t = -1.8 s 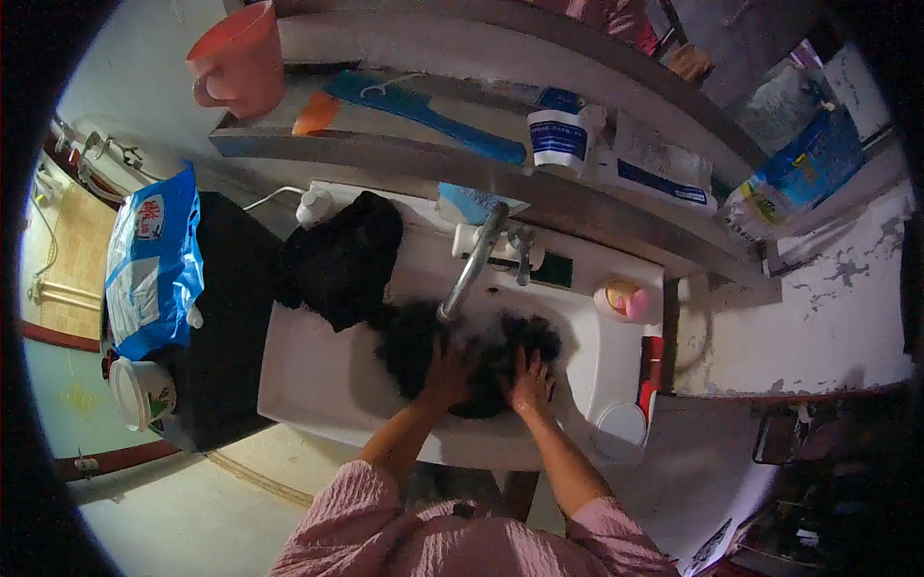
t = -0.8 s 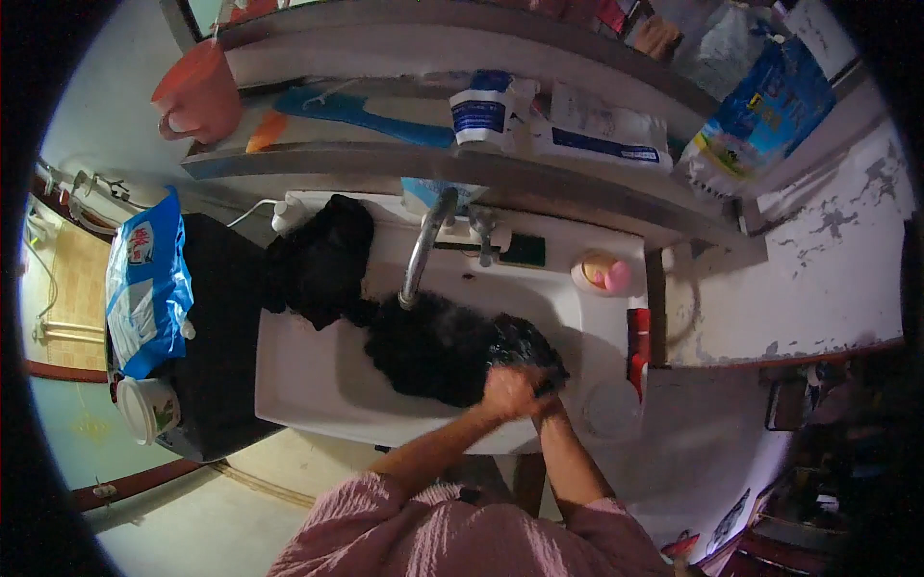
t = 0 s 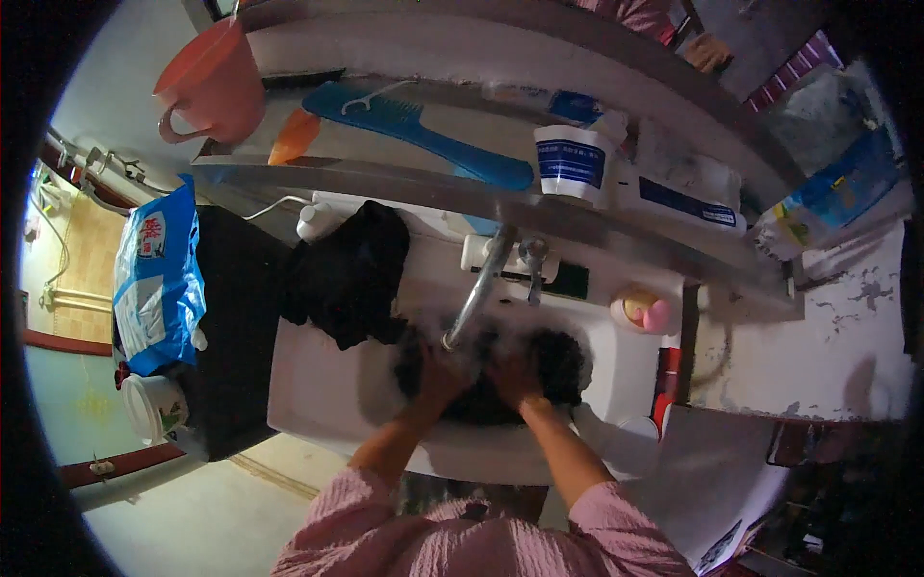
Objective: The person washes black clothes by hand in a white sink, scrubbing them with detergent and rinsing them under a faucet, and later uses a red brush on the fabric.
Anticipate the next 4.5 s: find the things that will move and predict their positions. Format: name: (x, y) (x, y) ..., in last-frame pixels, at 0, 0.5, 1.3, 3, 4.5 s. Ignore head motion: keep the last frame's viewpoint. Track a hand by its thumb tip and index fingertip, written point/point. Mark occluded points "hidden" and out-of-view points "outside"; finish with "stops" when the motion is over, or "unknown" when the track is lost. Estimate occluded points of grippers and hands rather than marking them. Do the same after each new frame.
wet black clothes: (488, 375) (510, 382) (492, 373) (460, 370) (484, 376)
left hand: (471, 363)/(466, 335) (551, 387)/(537, 375) (491, 388)/(492, 355) (523, 360)/(511, 364) (456, 401)/(454, 378)
right hand: (489, 375)/(487, 351) (546, 353)/(524, 358) (511, 375)/(521, 348) (549, 370)/(542, 360) (458, 392)/(460, 367)

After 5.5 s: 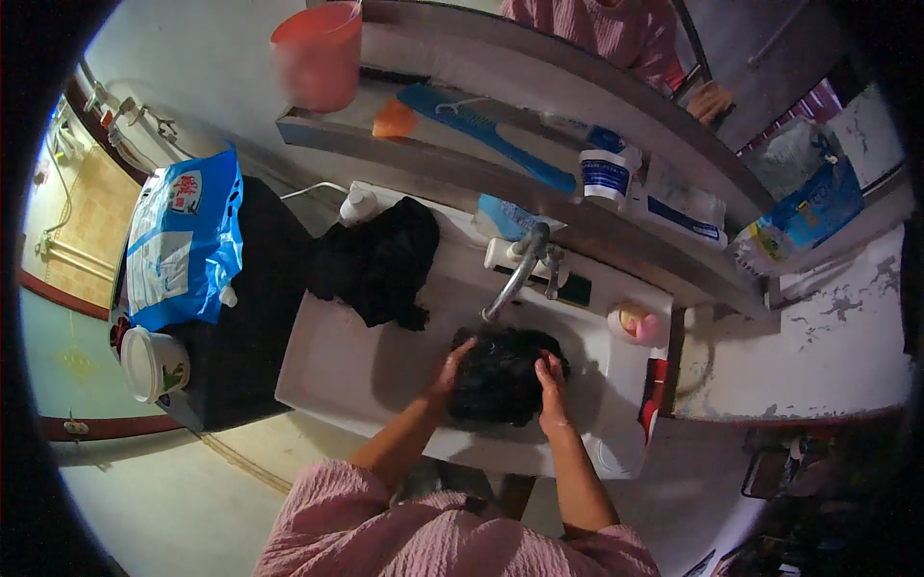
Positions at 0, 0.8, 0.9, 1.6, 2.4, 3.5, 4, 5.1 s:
wet black clothes: (502, 375) (477, 362) (476, 361) (466, 359) (463, 363) (471, 358) stops
round translucent plastic lid: (618, 449) (618, 449) (618, 449) (618, 449) (618, 449) (618, 449) (609, 434) (89, 404)
left hand: (477, 336)/(488, 337) (486, 383)/(486, 356) (490, 384)/(492, 357) (541, 368)/(531, 365) (465, 357)/(461, 345) (507, 377)/(511, 367) (572, 427)/(567, 415) (113, 408)/(115, 405)
right hand: (536, 360)/(534, 354) (532, 369)/(548, 355) (532, 371)/(548, 359) (545, 380)/(536, 365) (522, 379)/(530, 374) (629, 454)/(625, 465) (612, 451)/(614, 455) (323, 394)/(324, 392)

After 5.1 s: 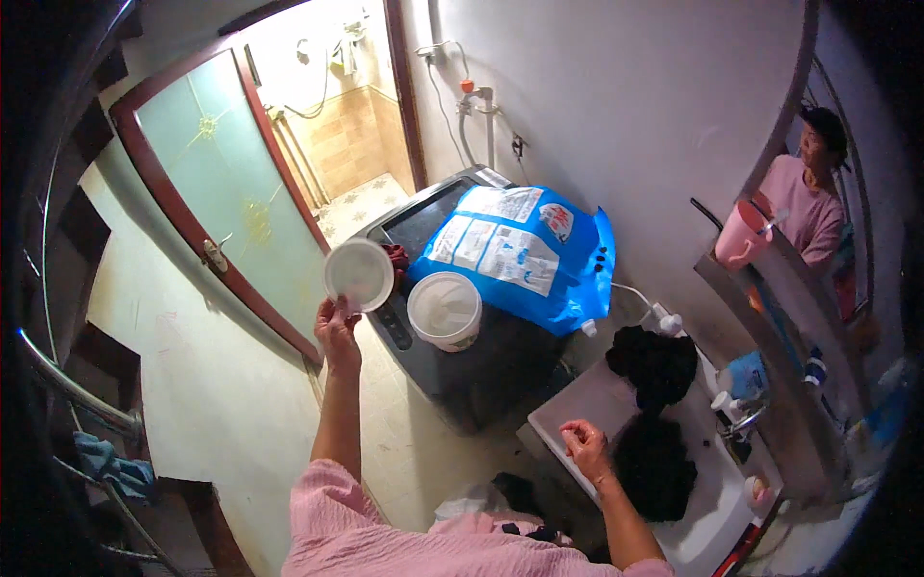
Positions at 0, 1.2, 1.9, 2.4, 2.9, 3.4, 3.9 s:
wet black clothes: (654, 464) (646, 462) (688, 473) (649, 477) (647, 478) (633, 484) (669, 500)
round translucent plastic lid: (358, 276) (445, 301) stops
left hand: (346, 297)/(348, 297) (421, 358)/(414, 348) (684, 458)/(680, 464) (688, 512)/(676, 510) (652, 466)/(657, 444) (639, 451)/(629, 436) (674, 491)/(670, 477)
right hand: (568, 432)/(566, 431) (668, 490)/(676, 488) (725, 490)/(723, 477) (681, 511)/(658, 510) (670, 512)/(680, 498) (661, 494)/(666, 482) (704, 486)/(694, 483)

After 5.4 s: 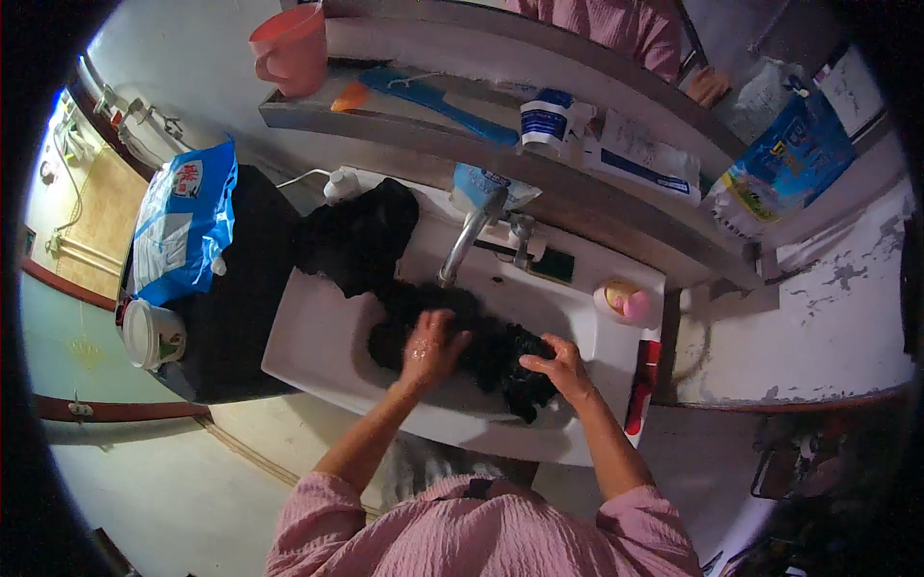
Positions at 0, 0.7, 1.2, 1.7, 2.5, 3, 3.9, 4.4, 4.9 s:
wet black clothes: (469, 348) (478, 349) (468, 350) (484, 366) (480, 356) (478, 364) (483, 352) stops
left hand: (461, 330)/(450, 312) (556, 363)/(540, 356) (482, 364)/(488, 339) (491, 334)/(471, 327) (467, 352)/(460, 328) (448, 353)/(448, 341) (578, 375)/(570, 363) (462, 351)/(462, 325) (454, 363)/(457, 336)
right hand: (529, 358)/(537, 346) (557, 362)/(551, 352) (499, 359)/(503, 332) (503, 335)/(502, 325) (505, 375)/(514, 343) (488, 368)/(499, 349) (560, 349)/(544, 347) (504, 368)/(516, 341) (496, 355)/(498, 336)

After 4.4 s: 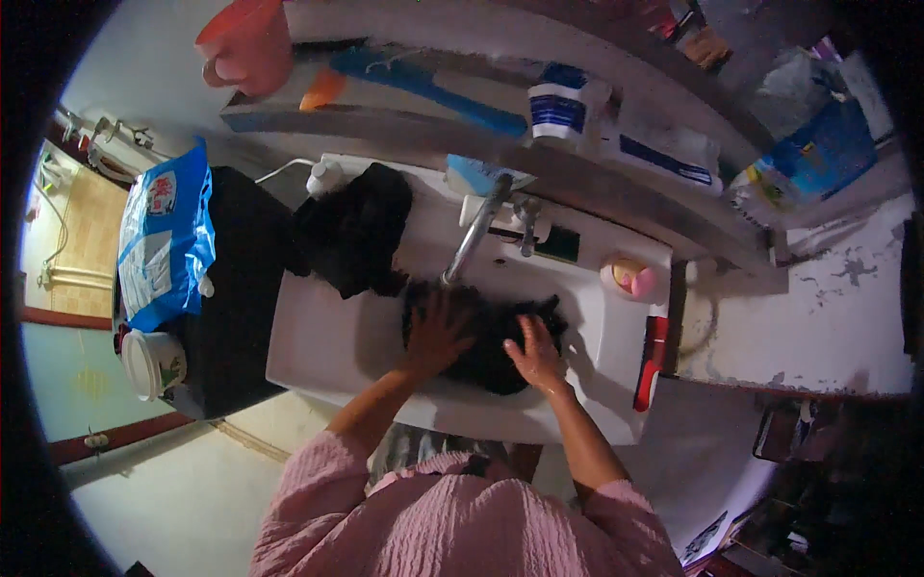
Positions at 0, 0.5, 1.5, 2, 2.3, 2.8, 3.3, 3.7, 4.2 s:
wet black clothes: (484, 339) (480, 331) (492, 335) (485, 335) (483, 342) (512, 318) (484, 338) (485, 332) (494, 337)
left hand: (466, 334)/(465, 308) (459, 347)/(460, 318) (468, 335)/(467, 304) (474, 320)/(476, 307) (451, 335)/(448, 320) (487, 340)/(488, 299) (547, 383)/(548, 381) (479, 342)/(484, 321) (490, 319)/(480, 305)
right hand: (510, 348)/(521, 320) (500, 333)/(501, 313) (534, 343)/(548, 315) (497, 341)/(497, 326) (509, 339)/(511, 331) (603, 323)/(593, 311) (539, 347)/(521, 335) (529, 342)/(534, 325) (507, 349)/(511, 329)

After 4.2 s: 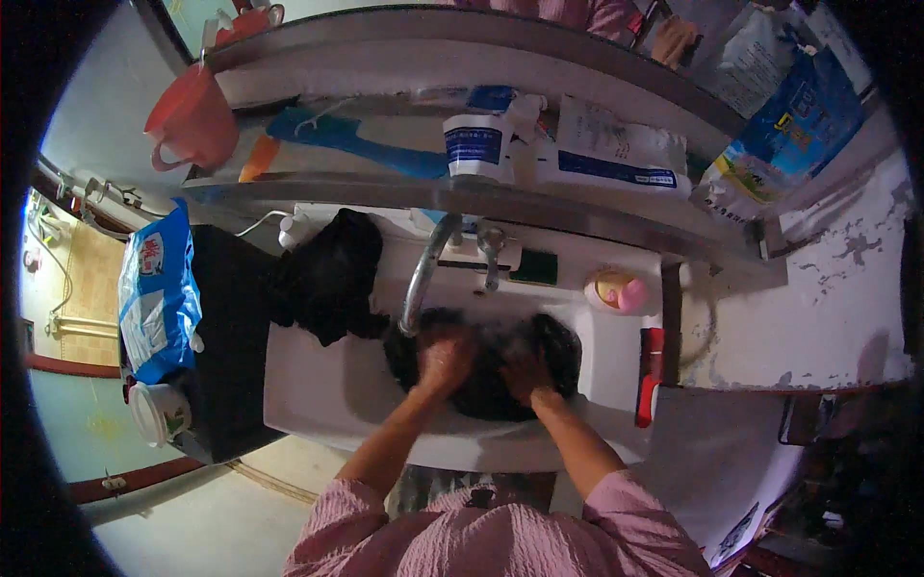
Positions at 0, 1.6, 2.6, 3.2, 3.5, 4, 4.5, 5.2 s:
wet black clothes: (485, 365) (469, 356) (462, 368) (463, 362) (459, 348) (447, 365) (502, 368) (466, 350)
left hand: (477, 349)/(466, 336) (453, 376)/(450, 353) (457, 340)/(479, 338) (515, 360)/(502, 358) (490, 377)/(473, 365) (418, 388)/(427, 379) (504, 359)/(510, 347) (458, 359)/(444, 348)
right hand: (502, 375)/(503, 354) (504, 394)/(505, 363) (548, 375)/(552, 356) (527, 352)/(526, 348) (526, 356)/(532, 320) (506, 374)/(500, 362) (564, 343)/(542, 341) (533, 345)/(541, 307)

